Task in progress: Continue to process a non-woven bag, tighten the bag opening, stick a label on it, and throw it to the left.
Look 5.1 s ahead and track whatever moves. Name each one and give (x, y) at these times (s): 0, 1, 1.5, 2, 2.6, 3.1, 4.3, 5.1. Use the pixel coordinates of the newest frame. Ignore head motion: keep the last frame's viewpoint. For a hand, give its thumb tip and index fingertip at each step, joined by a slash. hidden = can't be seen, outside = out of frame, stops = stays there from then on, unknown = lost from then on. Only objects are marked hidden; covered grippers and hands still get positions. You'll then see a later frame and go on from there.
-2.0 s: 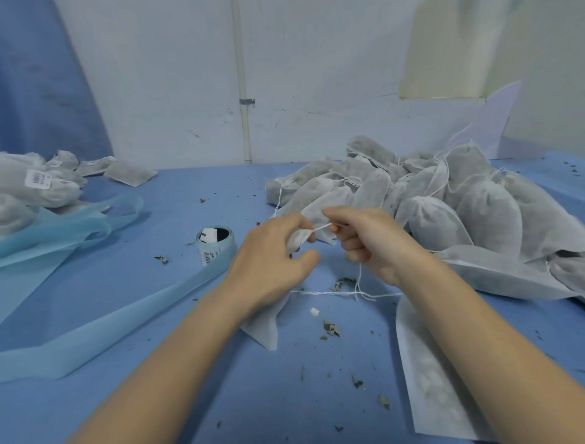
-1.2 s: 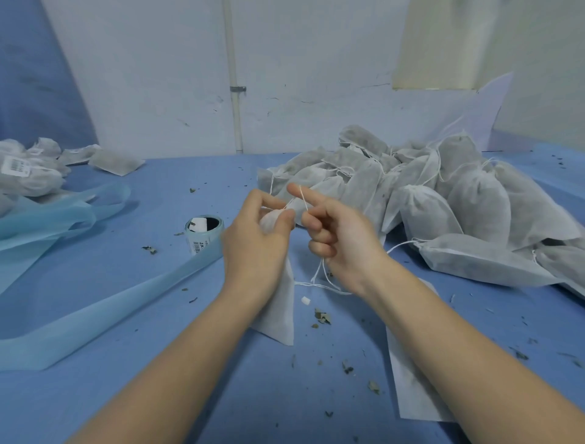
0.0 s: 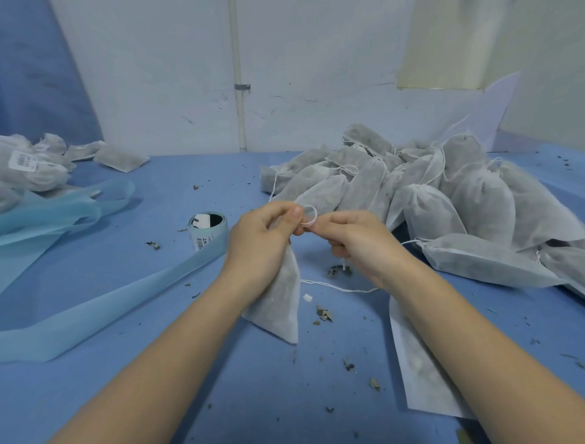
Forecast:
white non-woven drawstring bag: (277, 293) (240, 286) (251, 269) (254, 267) (327, 280) (325, 244) (173, 188) (206, 203)
white barcode label: hidden hidden hidden hidden hidden hidden (204, 244) (224, 240)
left hand: (301, 205)/(315, 217) (302, 216)/(309, 225) (302, 208)/(300, 208) (303, 200)/(313, 205) (273, 187)/(279, 193) (318, 220)/(323, 232) (159, 174)/(159, 181) (188, 187)/(187, 195)
right hand: (303, 222)/(299, 233) (311, 223)/(307, 224) (310, 215)/(311, 221) (307, 201)/(302, 210) (305, 195)/(307, 201) (346, 185)/(344, 188) (214, 252)/(230, 210) (216, 252)/(223, 228)

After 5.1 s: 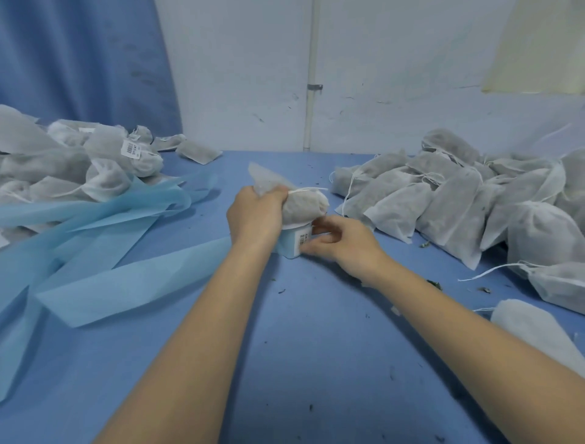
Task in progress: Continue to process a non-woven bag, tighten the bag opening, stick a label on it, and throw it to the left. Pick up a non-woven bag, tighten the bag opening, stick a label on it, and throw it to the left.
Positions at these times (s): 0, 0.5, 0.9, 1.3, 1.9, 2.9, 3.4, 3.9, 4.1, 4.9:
white non-woven drawstring bag: (292, 201) (295, 203) (296, 202) (299, 190) (342, 195) (346, 181) hidden hidden hidden hidden
white non-woven drawstring bag: (539, 343) (539, 343) (539, 343) (539, 343) (539, 343) (539, 343) (539, 343) (539, 343) outside (488, 290)
white barcode label: (304, 239) (304, 241) (298, 251) (324, 206) (347, 199) (339, 169) hidden hidden hidden hidden
left hand: (279, 184)/(274, 192) (281, 185)/(275, 194) (281, 185)/(275, 192) (305, 182)/(299, 186) (346, 198)/(352, 185) (331, 146)/(342, 168) unknown
right hand: (298, 250)/(303, 227) (302, 240)/(308, 239) (284, 257)/(299, 258) (319, 209)/(333, 200) (340, 196)/(359, 159) (340, 181)/(367, 176) (290, 149)/(277, 137) (458, 186)/(451, 174) (493, 201)/(486, 190) (442, 205)/(427, 230)

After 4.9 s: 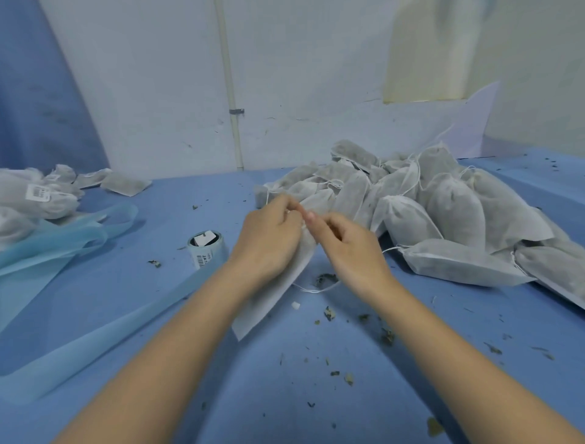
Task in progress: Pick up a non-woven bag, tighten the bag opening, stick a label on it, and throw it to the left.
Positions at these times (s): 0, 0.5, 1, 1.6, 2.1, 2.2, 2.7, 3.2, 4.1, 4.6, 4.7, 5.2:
white non-woven drawstring bag: (279, 275) (251, 299) (264, 305) (255, 311) (256, 302) (254, 303) (242, 304) (252, 315) (262, 313) (304, 304) (301, 298) (300, 264)
left hand: (293, 209)/(309, 214) (305, 239)/(306, 253) (297, 236)/(296, 242) (287, 237)/(296, 251) (277, 232)/(282, 246) (279, 232)/(285, 244) (289, 240)/(293, 245) (286, 235)/(294, 245) (301, 232)/(307, 229) (274, 217)/(281, 222) (288, 221)/(287, 225) (298, 246)/(304, 247)
right hand: (308, 210)/(304, 232) (312, 215)/(315, 245) (320, 242)/(305, 230) (301, 253)/(277, 235) (291, 250)/(289, 253) (294, 247)/(291, 253) (301, 237)/(299, 250) (299, 247)/(296, 250) (306, 233)/(301, 239) (297, 228)/(300, 232) (303, 223)/(306, 225) (322, 220)/(321, 223)

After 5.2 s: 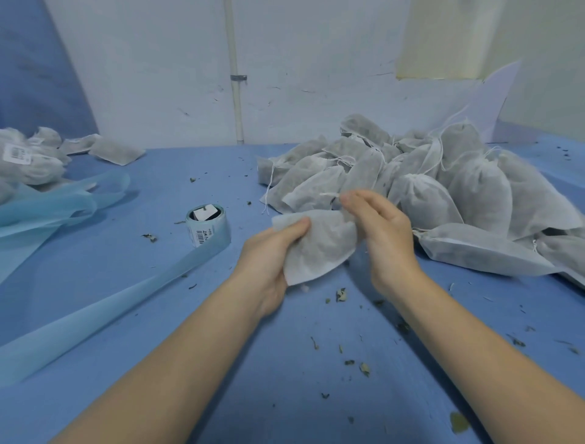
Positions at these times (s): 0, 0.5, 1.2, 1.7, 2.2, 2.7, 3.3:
white non-woven drawstring bag: (318, 243) (304, 234) (174, 182) (204, 189) (204, 192) (206, 191) (238, 183)
white barcode label: (203, 235) (203, 235) (203, 235) (207, 234) (211, 233) (215, 232) (238, 189)
left hand: (309, 224)/(315, 225) (315, 209)/(314, 220) (167, 173)/(157, 180) (190, 179)/(184, 182) (188, 183)/(179, 187) (189, 182)/(179, 188) (247, 181)/(233, 185)
right hand: (338, 197)/(338, 199) (318, 224)/(316, 222) (227, 245)/(238, 211) (189, 241)/(215, 202) (218, 233)/(225, 218) (209, 243)/(225, 241) (233, 187)/(243, 181)

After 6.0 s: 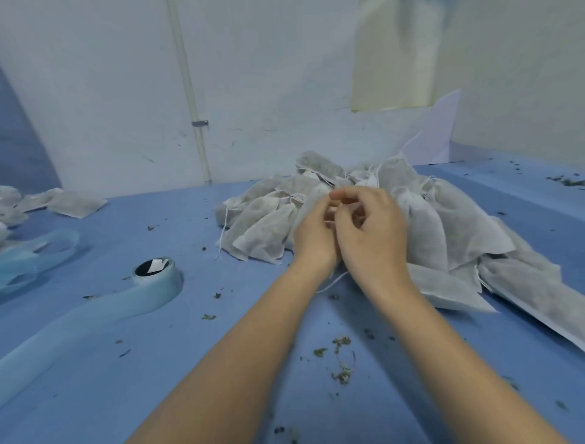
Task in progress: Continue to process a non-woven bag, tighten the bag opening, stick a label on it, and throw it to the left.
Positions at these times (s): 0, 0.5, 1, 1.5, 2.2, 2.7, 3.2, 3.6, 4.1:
plump white non-woven drawstring bag: hidden (252, 257) (230, 309) (212, 319) (207, 322) (197, 323) (187, 324) (191, 325) (208, 323)
left hand: (336, 210)/(347, 206) (256, 203)/(279, 191) (255, 239)/(263, 233) (252, 272)/(250, 255) (248, 265)/(257, 270) (235, 255)/(233, 277) (239, 267)/(241, 270) (236, 265)/(245, 272) (233, 265)/(241, 272)
right hand: (342, 208)/(326, 196) (271, 228)/(263, 212) (252, 261)/(248, 251) (246, 286)/(249, 282) (262, 268)/(256, 280) (272, 249)/(277, 266) (254, 276)/(229, 247) (248, 279)/(230, 264) (242, 275)/(239, 280)

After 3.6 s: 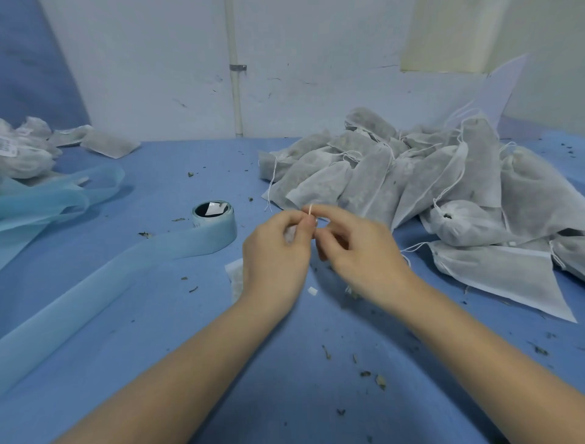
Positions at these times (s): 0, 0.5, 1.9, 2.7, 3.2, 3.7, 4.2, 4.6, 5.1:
plump white non-woven drawstring bag: (256, 270) (273, 270) (242, 275) (252, 271) (288, 264) (327, 296) (319, 247) (308, 246) (226, 181)
left hand: (310, 213)/(319, 221) (308, 213)/(319, 220) (317, 234)/(316, 232) (309, 209)/(305, 229) (326, 201)/(334, 207) (310, 188)/(308, 194) (326, 236)/(325, 244) (322, 212)/(328, 225) (229, 174)/(225, 171)
right hand: (318, 229)/(299, 212) (315, 225)/(308, 230) (332, 242)/(326, 238) (325, 234)/(333, 231) (326, 204)/(326, 213) (339, 196)/(338, 196) (353, 196)/(354, 197) (323, 229)/(320, 226) (276, 193)/(268, 189)

